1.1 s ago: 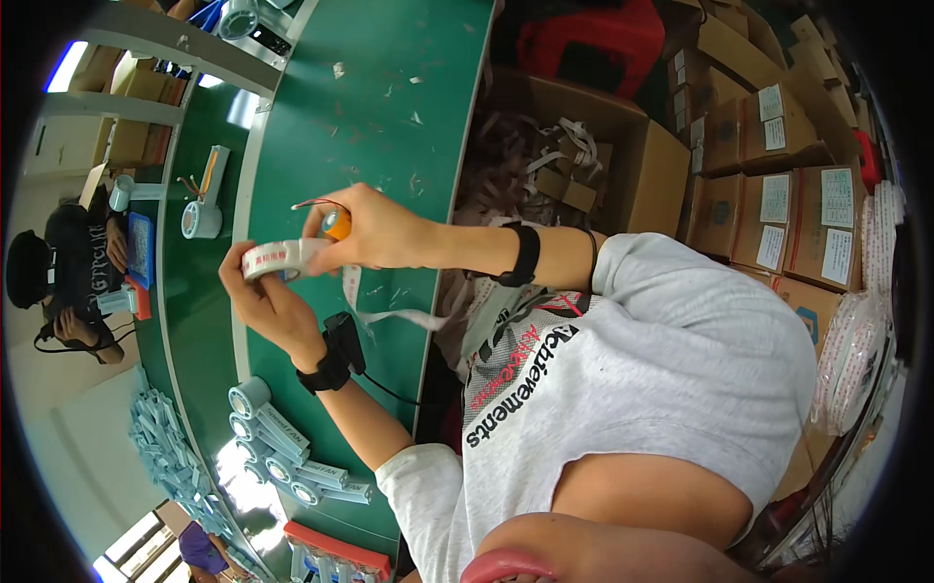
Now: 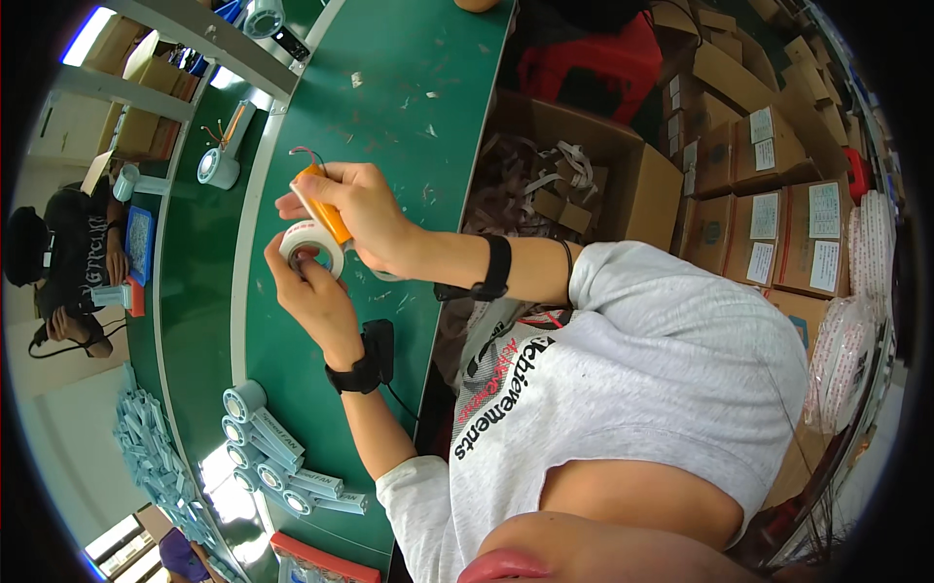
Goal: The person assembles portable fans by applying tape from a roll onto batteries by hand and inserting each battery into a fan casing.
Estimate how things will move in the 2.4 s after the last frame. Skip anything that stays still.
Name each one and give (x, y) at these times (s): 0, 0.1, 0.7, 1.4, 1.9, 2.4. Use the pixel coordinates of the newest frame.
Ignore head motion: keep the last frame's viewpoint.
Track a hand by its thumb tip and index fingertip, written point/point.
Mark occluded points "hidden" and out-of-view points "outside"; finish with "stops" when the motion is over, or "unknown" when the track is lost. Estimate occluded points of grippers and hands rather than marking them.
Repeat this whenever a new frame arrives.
white tape roll: (311, 252) (325, 242) (363, 212) stops
orange battery with wires: (324, 204) (339, 193) (382, 104) (352, 275) (339, 289) (330, 299)
left hand: (302, 259)/(295, 236) (313, 248)/(306, 225) (288, 266)/(254, 231) (308, 326)/(266, 301) (319, 314)/(310, 311) (291, 310)/(290, 315)
right hand: (301, 184)/(292, 196) (319, 161)/(309, 175) (399, 81)/(386, 52) (342, 279)/(304, 265) (356, 305)/(322, 316) (381, 335)/(323, 328)

